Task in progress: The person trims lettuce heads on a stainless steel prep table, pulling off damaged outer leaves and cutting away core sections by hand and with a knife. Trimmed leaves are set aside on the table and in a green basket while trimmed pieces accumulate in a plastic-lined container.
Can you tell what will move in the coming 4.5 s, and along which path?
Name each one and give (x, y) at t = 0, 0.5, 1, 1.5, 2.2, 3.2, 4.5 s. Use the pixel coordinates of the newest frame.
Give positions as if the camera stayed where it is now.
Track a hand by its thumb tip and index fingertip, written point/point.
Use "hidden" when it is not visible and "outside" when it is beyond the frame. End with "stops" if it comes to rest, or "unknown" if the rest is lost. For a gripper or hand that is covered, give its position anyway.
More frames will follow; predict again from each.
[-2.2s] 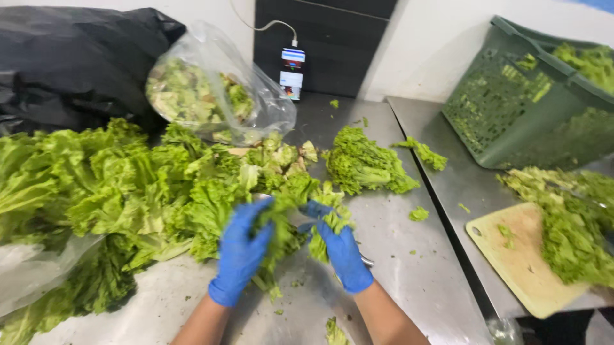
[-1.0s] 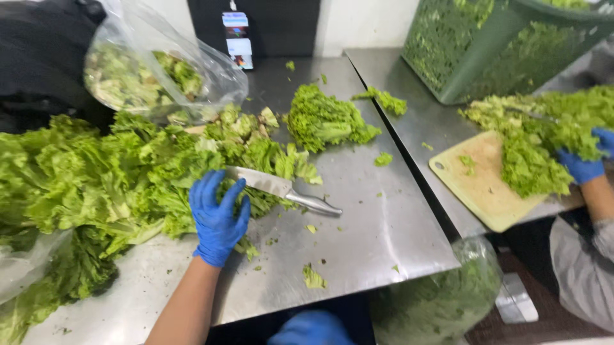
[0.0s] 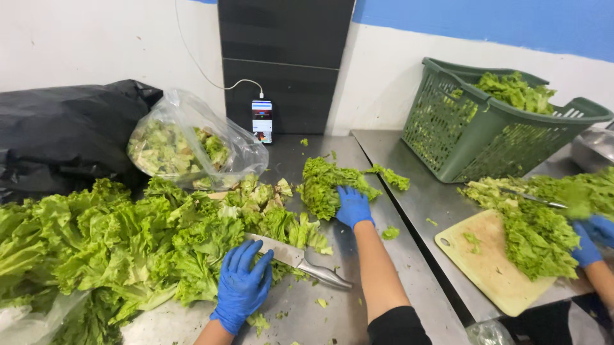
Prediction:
bunch of trimmed lettuce leaves: (326, 192) (324, 203) (350, 208) (273, 241) (273, 250) (268, 252) (326, 201)
left hand: (266, 268)/(270, 250) (267, 273)/(271, 255) (291, 282)/(290, 260) (277, 267)/(265, 242) (259, 262)/(264, 249) (243, 261)/(261, 255) (221, 334)/(229, 316)
right hand: (334, 205)/(333, 174) (333, 226)/(335, 205) (355, 221)/(345, 216) (278, 260)/(277, 241) (284, 274)/(287, 254) (284, 274)/(297, 246) (364, 246)/(369, 219)

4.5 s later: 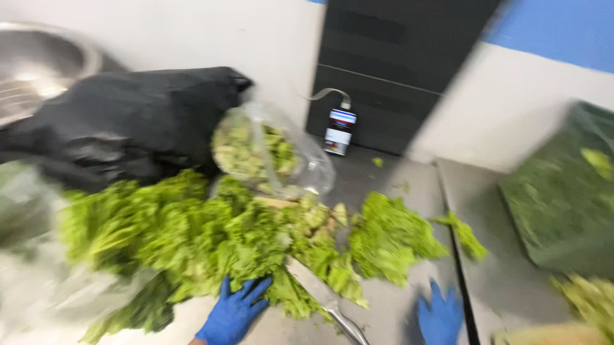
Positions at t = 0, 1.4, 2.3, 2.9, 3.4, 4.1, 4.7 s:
large green lettuce head: hidden (260, 223) (239, 253) (243, 238) (225, 264) (234, 273) (232, 272)
left hand: (259, 314)/(269, 300) (73, 319)/(88, 303) (172, 305)/(163, 262) (235, 285)/(238, 270) (219, 304)/(218, 279) (215, 288)/(215, 276) (204, 278)/(209, 264)
right hand: (417, 287)/(433, 263) (273, 230)/(278, 207) (264, 236)/(249, 231) (247, 278)/(262, 261) (242, 298)/(256, 273) (249, 288)/(257, 263) (263, 282)/(271, 266)

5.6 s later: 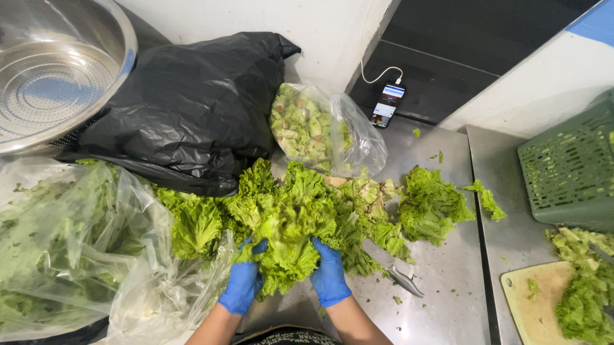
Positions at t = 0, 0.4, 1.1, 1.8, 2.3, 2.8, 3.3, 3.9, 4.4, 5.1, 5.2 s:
large green lettuce head: (288, 240) (293, 237) (294, 240) (291, 242) (287, 243) (293, 242) (322, 239) (303, 224) (329, 232) stops
frilly dark-tipped lettuce head: (255, 187) (255, 187) (255, 187) (255, 187) (255, 187) (255, 187) (255, 187) (255, 187) (252, 200) (267, 176) (272, 178)
left hand: (262, 238)/(267, 232) (287, 243)/(275, 236) (265, 241)/(278, 234) (266, 240)/(271, 234) (270, 242)/(279, 241) (277, 236)/(280, 225) (303, 259)/(294, 244) (249, 225)/(217, 210) (254, 246)/(212, 221) (279, 220)/(241, 189) (280, 214)/(257, 185)
right hand: (313, 238)/(313, 231) (303, 248)/(304, 236) (320, 236)/(312, 228) (324, 239)/(314, 231) (322, 242)/(314, 233) (318, 237)/(317, 224) (329, 236)/(339, 220) (291, 203)/(294, 189) (246, 201)/(265, 175) (287, 183)/(292, 163) (292, 183)/(307, 159)

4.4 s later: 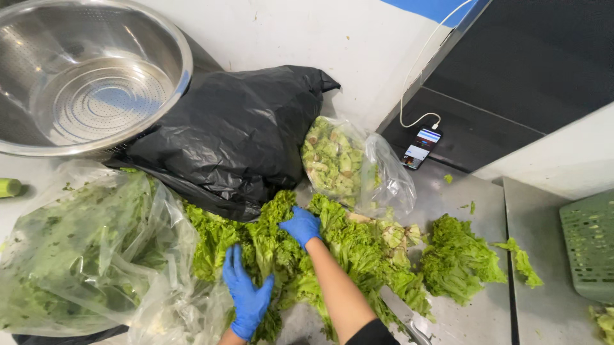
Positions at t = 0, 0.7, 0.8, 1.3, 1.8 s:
frilly dark-tipped lettuce head: (276, 226) (296, 207) (301, 210) (310, 234) (310, 239)
left hand: (271, 273)/(235, 242) (299, 250)/(267, 213) (301, 245)/(283, 211) (299, 257)/(287, 235) (311, 273)/(309, 263)
right hand: (269, 224)/(291, 200) (312, 214)/(319, 194) (317, 214)/(335, 192) (314, 273)/(329, 245) (316, 271)/(329, 248)

